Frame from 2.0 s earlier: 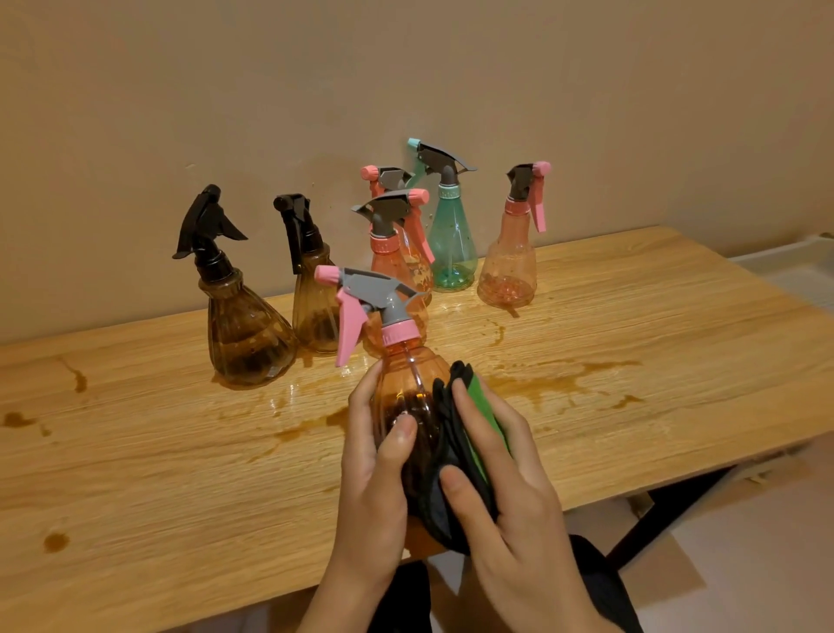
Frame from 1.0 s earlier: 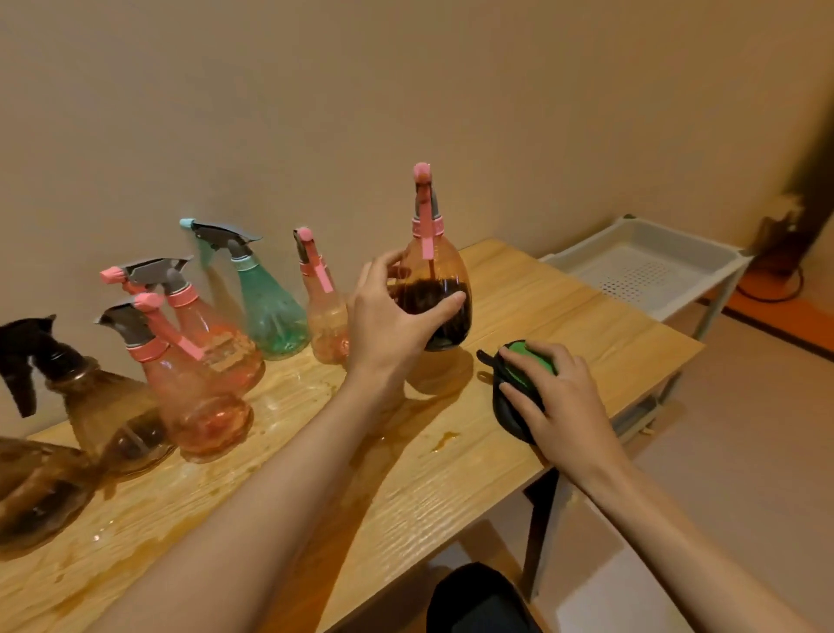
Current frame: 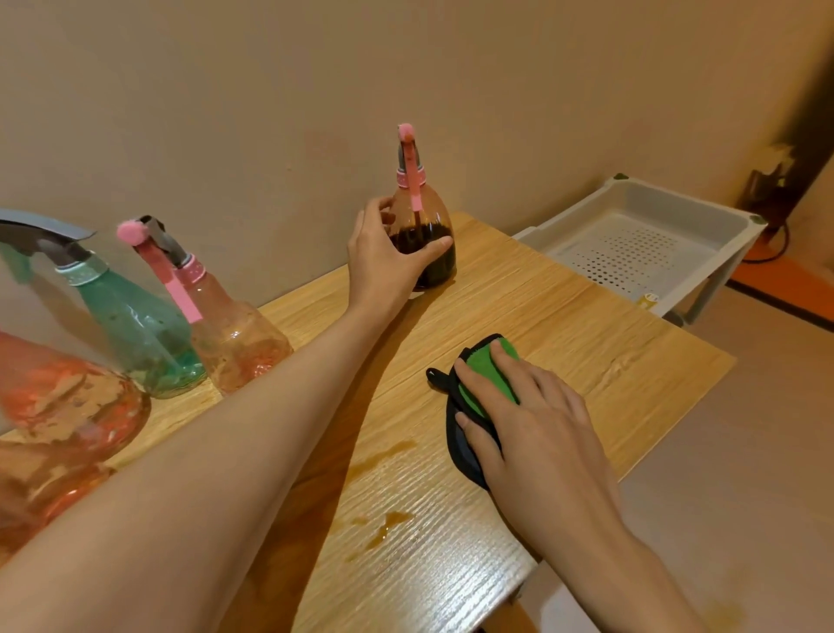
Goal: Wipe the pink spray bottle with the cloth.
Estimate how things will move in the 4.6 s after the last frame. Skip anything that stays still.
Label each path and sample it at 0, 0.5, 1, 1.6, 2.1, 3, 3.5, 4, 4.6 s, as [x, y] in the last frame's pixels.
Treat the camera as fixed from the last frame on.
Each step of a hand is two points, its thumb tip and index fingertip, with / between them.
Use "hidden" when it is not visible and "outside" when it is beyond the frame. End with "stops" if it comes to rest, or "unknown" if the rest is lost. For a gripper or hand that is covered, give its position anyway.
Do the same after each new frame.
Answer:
empty pink spray bottle with light pink trigger: [222, 320] [222, 320] [222, 320] [232, 315] [245, 359] outside outside outside outside
green and black cloth: [480, 402] [481, 400] [470, 408] [466, 405] [455, 418] outside outside outside outside
left hand: [448, 238]/[397, 199] [438, 261]/[371, 223] [281, 381]/[251, 356] [277, 341]/[216, 315] [300, 396]/[233, 337] outside outside outside outside
right hand: [470, 413]/[464, 369] [445, 430]/[460, 363] [418, 450]/[446, 360] [442, 426]/[444, 363] [437, 437]/[431, 398] outside outside outside outside

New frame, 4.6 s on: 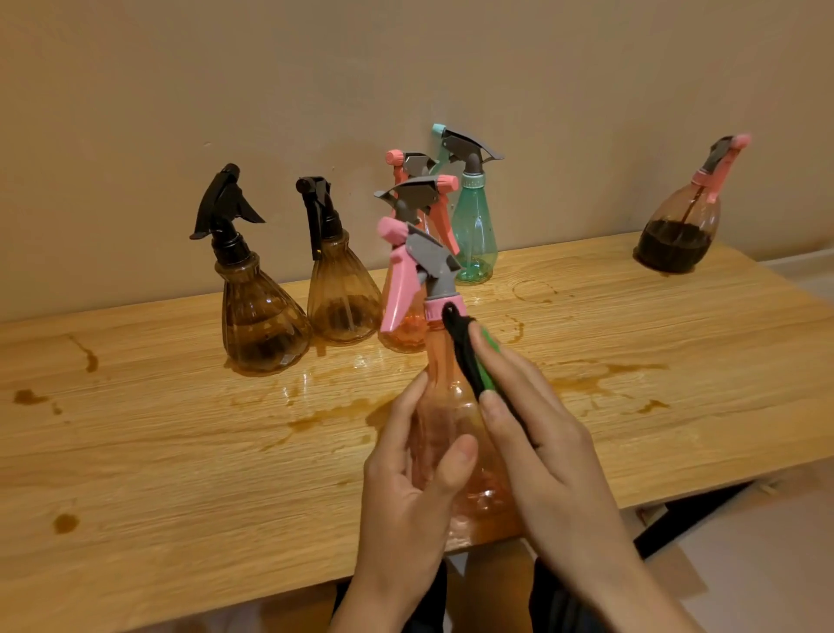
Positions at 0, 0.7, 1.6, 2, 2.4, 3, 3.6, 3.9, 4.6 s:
empty pink spray bottle with light pink trigger: [450, 389] [433, 382] [437, 380] [472, 390] [446, 390] [461, 386] [458, 379] [465, 381] [460, 376]
green and black cloth: [477, 363] [490, 403] [484, 397] [516, 401] [484, 397] [507, 398] [503, 415] [516, 373] [514, 422]
left hand: [482, 443]/[451, 368] [464, 434]/[430, 363] [460, 424]/[438, 363] [492, 448]/[449, 363] [501, 440]/[440, 361] [494, 449]/[442, 365] [473, 438]/[443, 366] [483, 438]/[454, 365] [477, 437]/[441, 366]
right hand: [480, 397]/[466, 324] [477, 449]/[464, 376] [481, 449]/[456, 378] [513, 396]/[493, 340] [482, 430]/[479, 352] [506, 415]/[498, 345] [468, 444]/[488, 352] [484, 416]/[497, 323] [482, 452]/[503, 357]

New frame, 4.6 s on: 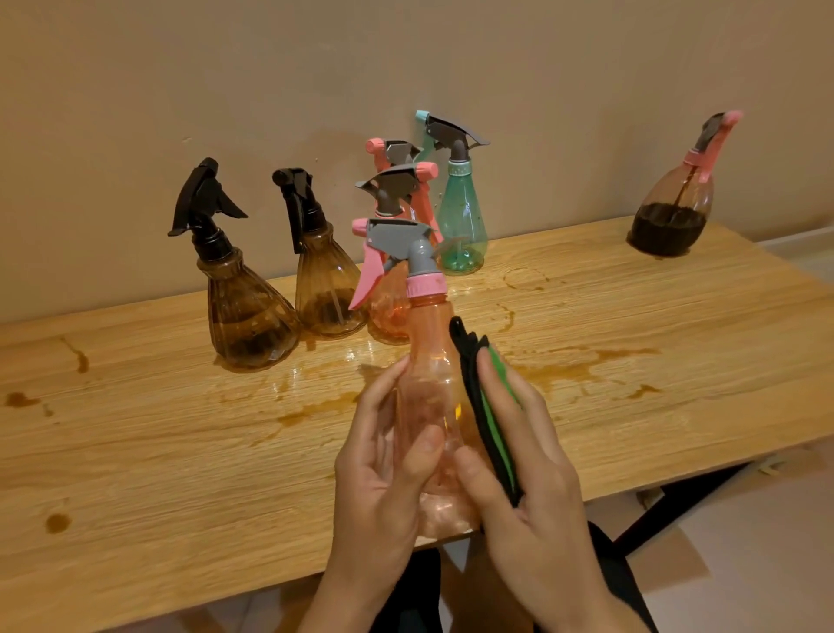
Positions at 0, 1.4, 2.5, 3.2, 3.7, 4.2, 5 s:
empty pink spray bottle with light pink trigger: [433, 365] [415, 365] [413, 368] [425, 373] [446, 377] [455, 385] [415, 373]
green and black cloth: [490, 411] [474, 426] [478, 417] [468, 379] [492, 401] [512, 432] [474, 432]
left hand: [454, 427]/[419, 356] [433, 425]/[408, 361] [472, 438]/[409, 351] [468, 439]/[418, 344] [473, 447]/[430, 349] [474, 459]/[440, 358] [425, 444]/[417, 357]
right hand: [458, 442]/[480, 345] [445, 488]/[435, 385] [454, 446]/[451, 358] [469, 417]/[450, 330] [507, 394]/[476, 314] [520, 406]/[478, 344] [445, 466]/[443, 369]

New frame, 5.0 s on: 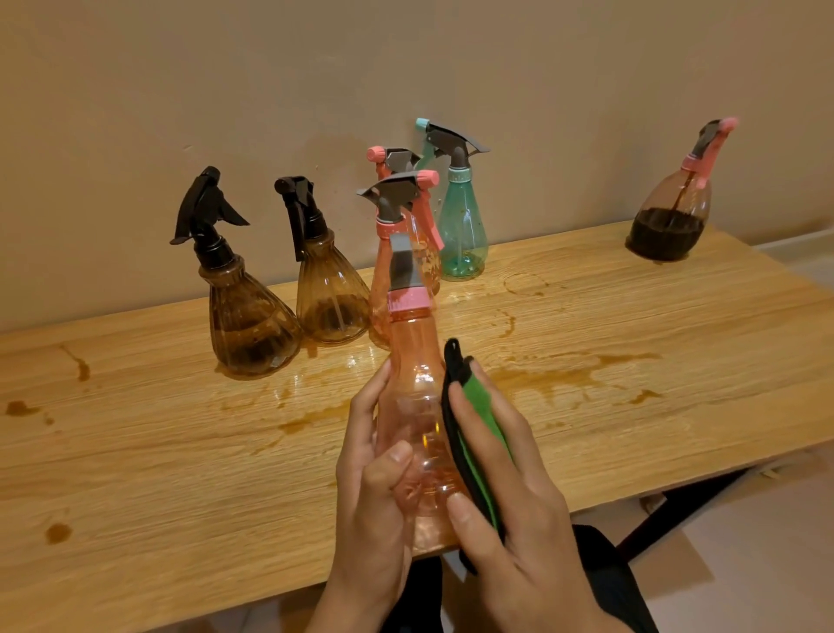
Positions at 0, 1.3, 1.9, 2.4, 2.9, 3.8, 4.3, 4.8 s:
empty pink spray bottle with light pink trigger: [417, 378] [455, 388] [451, 387] [439, 387] [420, 382] [459, 395] [421, 380] [438, 391]
green and black cloth: [476, 437] [508, 420] [496, 408] [478, 402] [486, 468] [512, 431] [490, 452] [494, 431]
left hand: [427, 450]/[418, 363] [486, 459]/[437, 369] [487, 451]/[442, 361] [469, 452]/[444, 367] [438, 445]/[414, 366] [490, 457]/[454, 369] [453, 439]/[416, 368] [470, 446]/[432, 361]
right hand: [448, 472]/[445, 375] [522, 387]/[486, 319] [500, 412]/[483, 320] [492, 412]/[455, 330] [478, 506]/[459, 403] [524, 403]/[486, 328] [501, 455]/[484, 366] [473, 442]/[479, 352]

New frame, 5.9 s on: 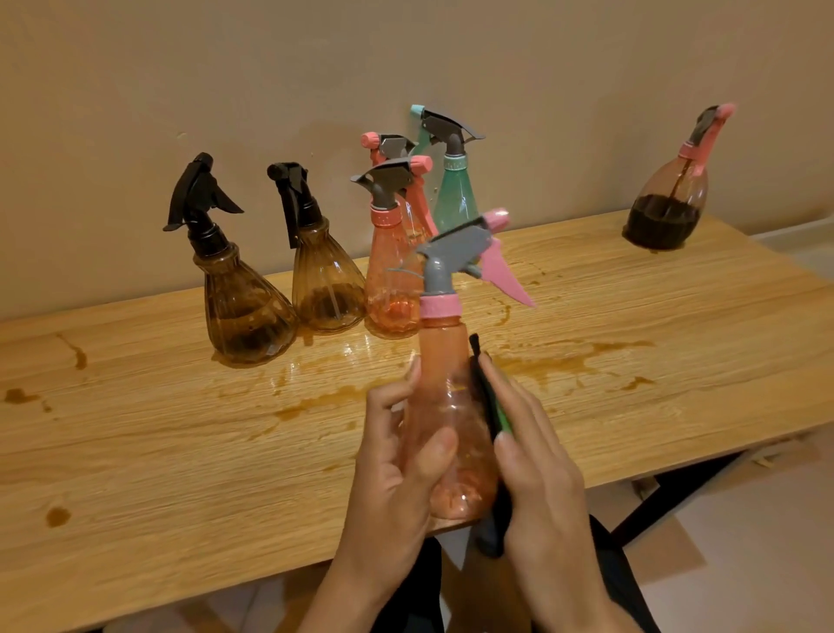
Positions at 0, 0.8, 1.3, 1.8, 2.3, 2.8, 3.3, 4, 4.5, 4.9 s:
empty pink spray bottle with light pink trigger: [446, 381] [437, 378] [451, 384] [424, 367] [439, 366] [424, 364] [435, 370] [423, 373] [438, 376] [418, 374]
green and black cloth: [494, 424] [487, 411] [503, 422] [478, 441] [477, 382] [474, 410] [484, 413] [467, 406] [462, 360] [463, 405]
left hand: [476, 436]/[441, 379] [453, 430]/[431, 385] [471, 435]/[439, 385] [460, 435]/[417, 359] [459, 426]/[435, 350] [436, 417]/[413, 339] [471, 441]/[424, 344] [454, 422]/[431, 350] [463, 419]/[440, 348] [444, 419]/[418, 357]
right hand: [498, 425]/[480, 346] [487, 419]/[460, 343] [517, 403]/[471, 344] [491, 449]/[467, 370] [479, 389]/[468, 317] [467, 412]/[463, 341] [480, 430]/[474, 350] [476, 428]/[452, 360] [468, 380]/[449, 311] [467, 435]/[441, 368]

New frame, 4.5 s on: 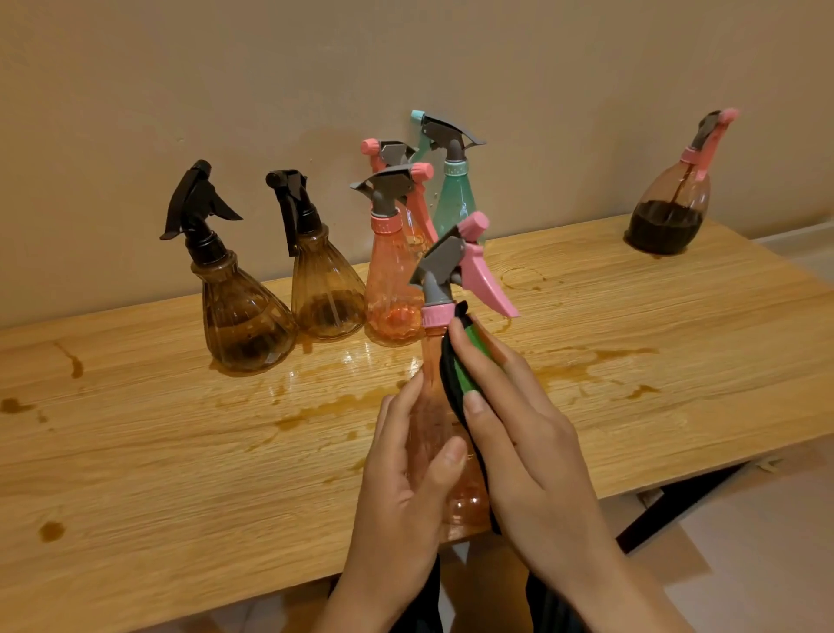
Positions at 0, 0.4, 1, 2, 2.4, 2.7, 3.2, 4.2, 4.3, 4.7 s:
empty pink spray bottle with light pink trigger: [439, 388] [419, 386] [412, 380] [446, 387] [419, 383] [407, 381] [428, 388] [445, 384] [430, 380] [428, 374]
green and black cloth: [464, 372] [465, 418] [458, 419] [483, 392] [473, 436] [459, 435] [463, 389] [498, 449] [494, 467] [490, 441]
left hand: [466, 433]/[441, 359] [446, 433]/[419, 368] [436, 420]/[415, 361] [470, 442]/[448, 367] [442, 430]/[421, 362] [435, 421]/[411, 362] [459, 426]/[434, 359] [456, 437]/[437, 364] [438, 433]/[420, 361] [469, 438]/[413, 350]
right hand: [471, 392]/[451, 322] [470, 450]/[442, 380] [456, 450]/[433, 379] [475, 390]/[460, 326] [458, 466]/[437, 395] [448, 465]/[423, 407] [445, 418]/[428, 345] [444, 471]/[467, 367] [451, 493]/[469, 391] [469, 455]/[465, 375]

